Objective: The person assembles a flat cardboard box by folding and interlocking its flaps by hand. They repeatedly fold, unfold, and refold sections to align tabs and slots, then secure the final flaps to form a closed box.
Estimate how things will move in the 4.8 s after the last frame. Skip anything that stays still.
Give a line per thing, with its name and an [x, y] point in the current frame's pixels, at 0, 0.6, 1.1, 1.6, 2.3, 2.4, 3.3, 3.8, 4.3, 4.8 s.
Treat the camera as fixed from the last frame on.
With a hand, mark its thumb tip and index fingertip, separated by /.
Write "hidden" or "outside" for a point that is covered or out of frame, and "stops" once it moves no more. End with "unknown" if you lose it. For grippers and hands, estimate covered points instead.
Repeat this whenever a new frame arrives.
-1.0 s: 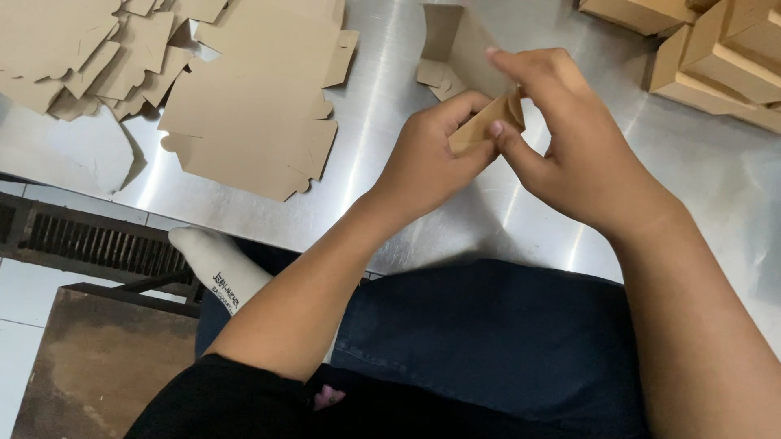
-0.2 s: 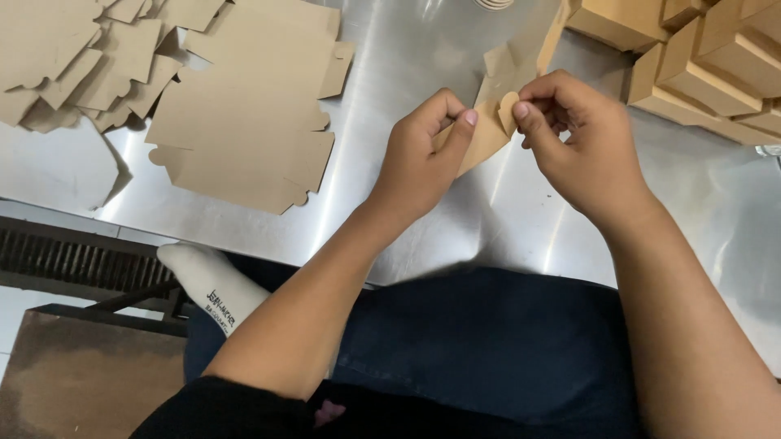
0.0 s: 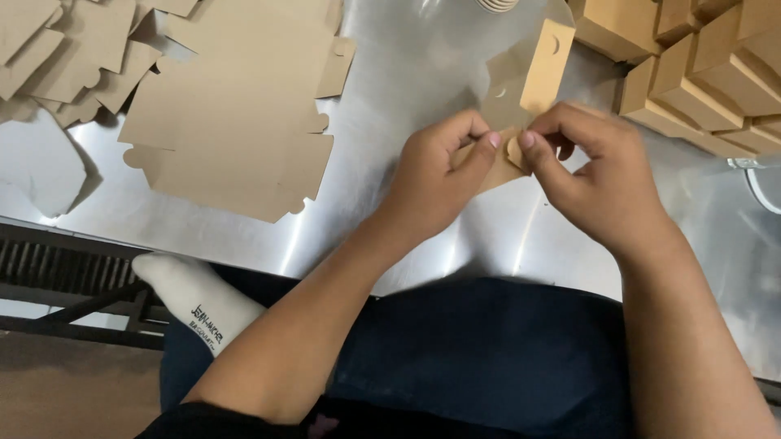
brown cardboard box: [519, 104] [470, 96] [441, 97] [440, 103] [521, 103] [533, 109] [530, 140] [481, 155] [484, 172] [500, 156]
left hand: [494, 139]/[483, 162] [462, 134]/[454, 152] [439, 111]/[442, 128] [464, 131]/[447, 167] [470, 155]/[493, 157] [477, 160]/[500, 169] [454, 120]/[429, 56] [433, 121]/[435, 122] [440, 127]/[451, 132] [445, 128]/[453, 74]
right hand: [527, 136]/[533, 159] [495, 141]/[504, 156] [501, 150]/[512, 142] [507, 148]/[498, 150] [635, 128]/[637, 79] [643, 92]/[581, 71] [579, 142]/[549, 134] [507, 132]/[531, 66] [523, 121]/[531, 134] [538, 132]/[545, 143]

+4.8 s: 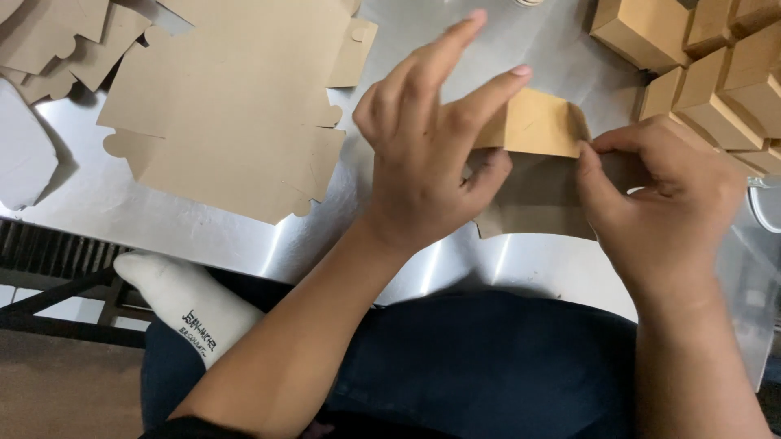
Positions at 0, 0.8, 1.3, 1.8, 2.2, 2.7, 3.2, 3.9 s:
brown cardboard box: [537, 165] [515, 144] [525, 140] [536, 143] [536, 140] [532, 138] [533, 142] [512, 158]
left hand: [490, 133]/[520, 76] [526, 148]/[534, 139] [539, 159]/[549, 167] [547, 164]/[547, 161] [546, 164]/[545, 157] [551, 170]/[542, 149] [557, 180]/[541, 162] [554, 192]/[557, 170]
right hand: [584, 142]/[592, 156] [566, 153]/[561, 162] [552, 167]/[586, 142] [582, 156]/[605, 159] [595, 146]/[615, 154] [601, 143]/[609, 143] [591, 146]/[601, 152] [567, 188]/[579, 160]

